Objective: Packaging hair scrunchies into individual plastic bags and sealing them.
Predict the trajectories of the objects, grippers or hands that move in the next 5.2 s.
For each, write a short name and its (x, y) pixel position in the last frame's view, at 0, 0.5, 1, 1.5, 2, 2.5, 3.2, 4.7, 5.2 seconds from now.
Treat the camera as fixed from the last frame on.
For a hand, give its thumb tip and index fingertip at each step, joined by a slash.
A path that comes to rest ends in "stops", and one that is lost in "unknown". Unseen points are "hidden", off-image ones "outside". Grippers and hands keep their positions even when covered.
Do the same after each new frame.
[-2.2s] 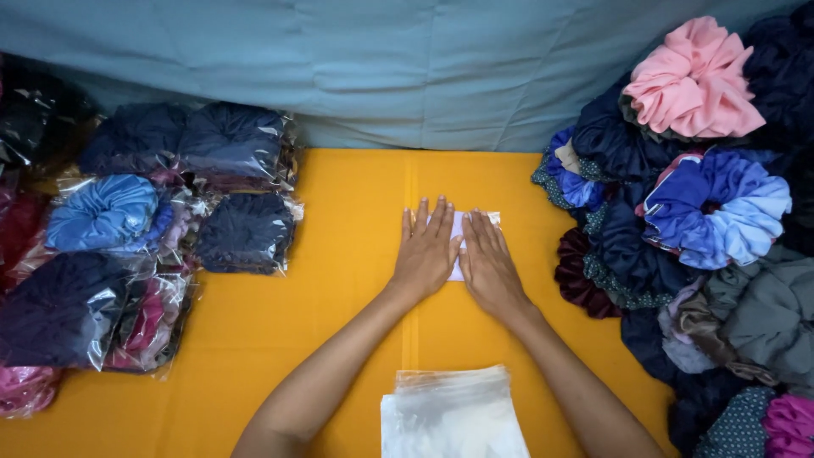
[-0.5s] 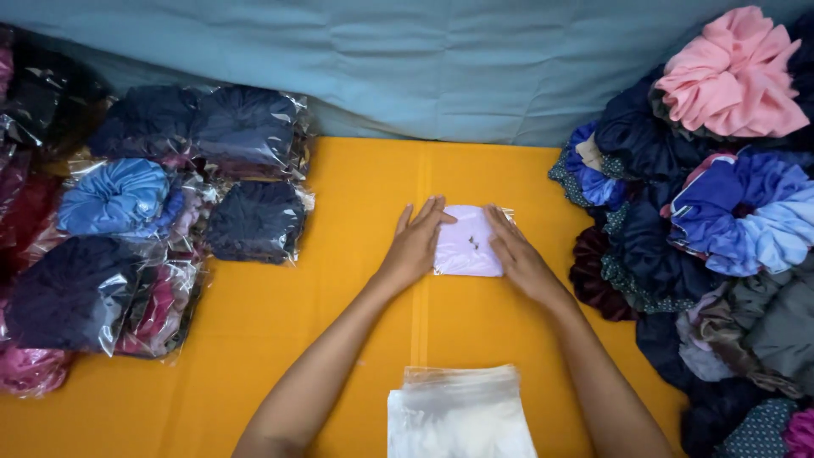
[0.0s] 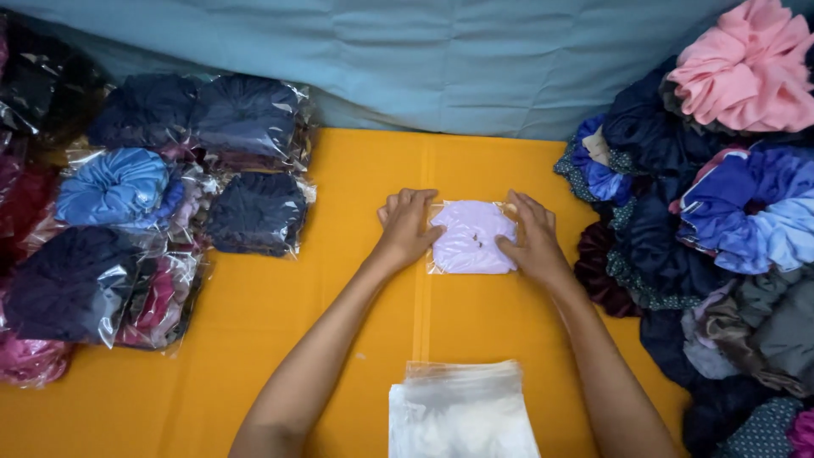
lavender scrunchie in clear bag: (473, 237) (477, 242) (428, 222) (283, 212) (250, 205) (251, 205) (260, 208) stops
left hand: (440, 235)/(435, 196) (443, 241)/(436, 214) (394, 209)/(382, 169) (251, 196)/(246, 179) (239, 198)/(229, 178) (263, 220)/(240, 189) (270, 218)/(241, 186) (786, 451)/outside (784, 446)/outside
right hand: (500, 243)/(509, 195) (501, 246)/(507, 210) (463, 228)/(475, 193) (314, 213)/(330, 180) (279, 206)/(299, 178) (295, 177)/(294, 184) (323, 192)/(323, 186) unknown

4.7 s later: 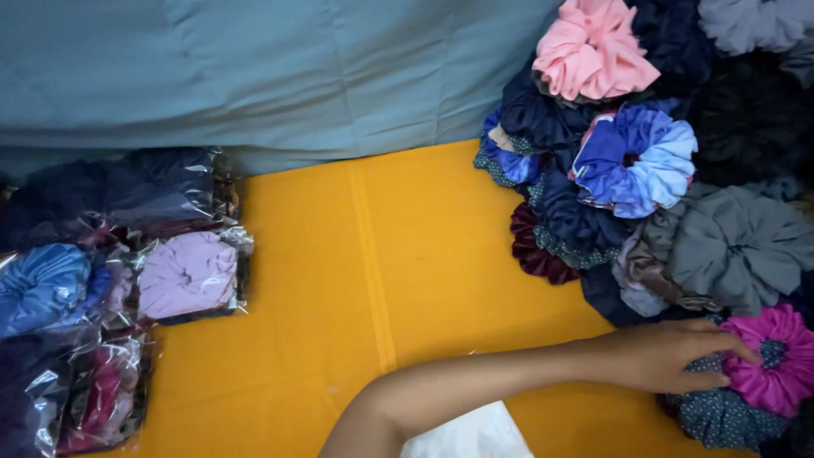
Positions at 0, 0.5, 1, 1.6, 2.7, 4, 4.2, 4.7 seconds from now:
navy blue scrunchie: hidden hidden hidden (439, 221) (414, 232) (419, 226) stops
left hand: (724, 379)/(755, 361) (722, 375)/(749, 367) (643, 270)/(671, 265) (403, 200)/(413, 193) (389, 243)/(374, 210) (396, 247)/(388, 238) (396, 247)/(388, 241) (397, 248)/(397, 245)

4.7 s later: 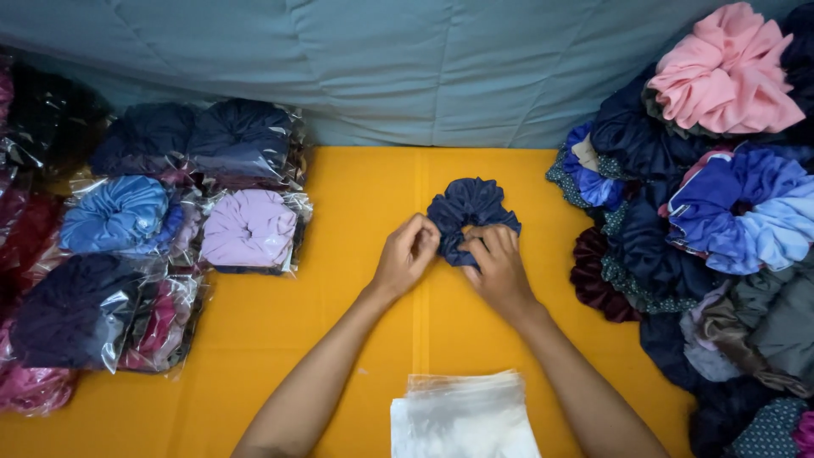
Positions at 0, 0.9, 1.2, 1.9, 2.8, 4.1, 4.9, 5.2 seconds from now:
left hand: (439, 238)/(439, 235) (452, 262)/(462, 243) (449, 254)/(451, 241) (446, 256)/(448, 259) (462, 267)/(460, 260) (449, 269)/(466, 245) (458, 261)/(459, 249) (467, 262)/(461, 259)
right hand: (464, 261)/(464, 251) (463, 267)/(479, 264) (477, 262)/(490, 265) (502, 263)/(489, 260) (474, 274)/(478, 264) (474, 269)/(471, 257) (491, 258)/(487, 254) (485, 271)/(488, 258)

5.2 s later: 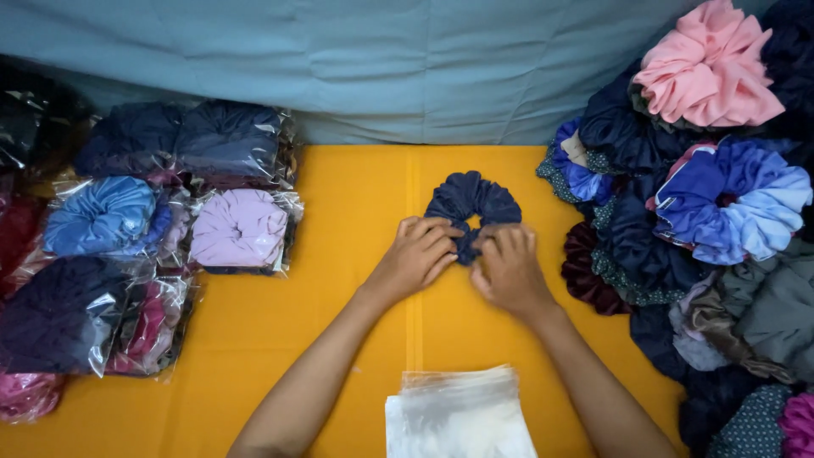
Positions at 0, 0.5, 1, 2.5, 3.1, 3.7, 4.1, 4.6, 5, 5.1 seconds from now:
left hand: (459, 256)/(452, 253) (442, 247)/(443, 242) (451, 249)/(448, 245) (444, 254)/(459, 245) (455, 261)/(454, 256) (450, 267)/(460, 248) (448, 254)/(447, 250) (452, 270)/(458, 242) (450, 254)/(449, 251) (450, 256)/(449, 251)
right hand: (477, 265)/(479, 252) (475, 261)/(480, 250) (469, 267)/(476, 248) (469, 263)/(473, 246) (471, 271)/(472, 251) (476, 275)/(477, 258) (497, 257)/(495, 252) (476, 264)/(469, 250) (484, 263)/(483, 252) (461, 268)/(462, 251)

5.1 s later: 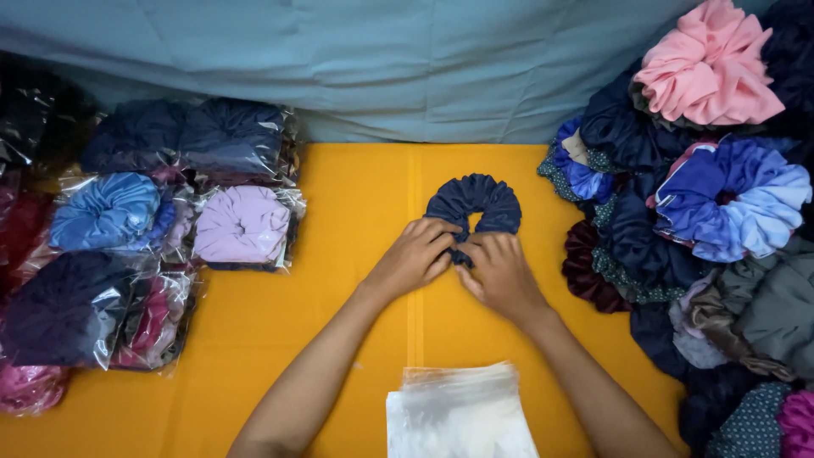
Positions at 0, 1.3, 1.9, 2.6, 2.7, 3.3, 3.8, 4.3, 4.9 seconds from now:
right hand: (462, 267)/(463, 249) (470, 264)/(461, 248) (493, 254)/(494, 248) (495, 250)/(496, 249) (485, 254)/(472, 247) (467, 266)/(474, 246) (496, 254)/(491, 249) (476, 256)/(468, 248) (494, 259)/(490, 245)

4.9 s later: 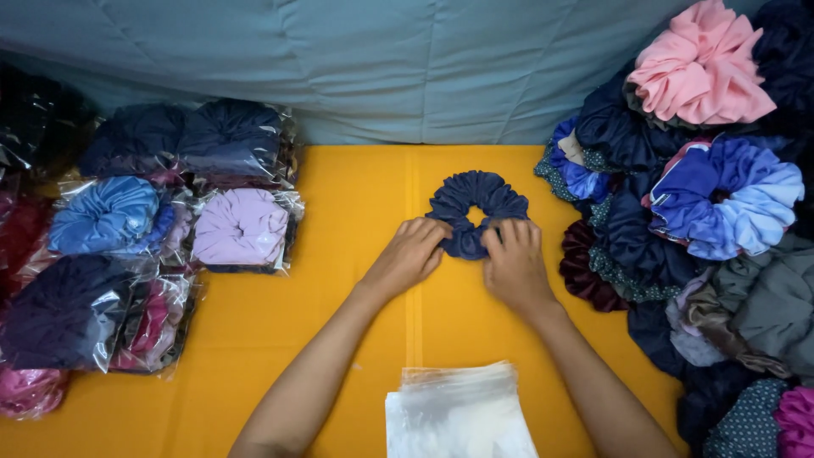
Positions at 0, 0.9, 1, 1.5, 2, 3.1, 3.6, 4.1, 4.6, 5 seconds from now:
clear plastic bag: hidden hidden hidden hidden hidden (458, 420) (459, 416) (458, 410) (460, 401) (449, 351)
left hand: (444, 251)/(445, 246) (452, 250)/(448, 246) (452, 249)/(448, 244) (440, 250)/(442, 243) (448, 259)/(453, 245) (435, 389)/(434, 373) (431, 378)/(435, 378) (431, 371)/(438, 368) (444, 354)/(446, 353) (432, 297)/(436, 299)
right hand: (492, 260)/(488, 246) (458, 275)/(463, 248) (465, 269)/(461, 240) (479, 256)/(493, 259) (461, 275)/(454, 263) (490, 380)/(484, 367) (489, 387)/(484, 374) (474, 375)/(488, 368) (487, 243)/(462, 241) (478, 235)/(448, 240)

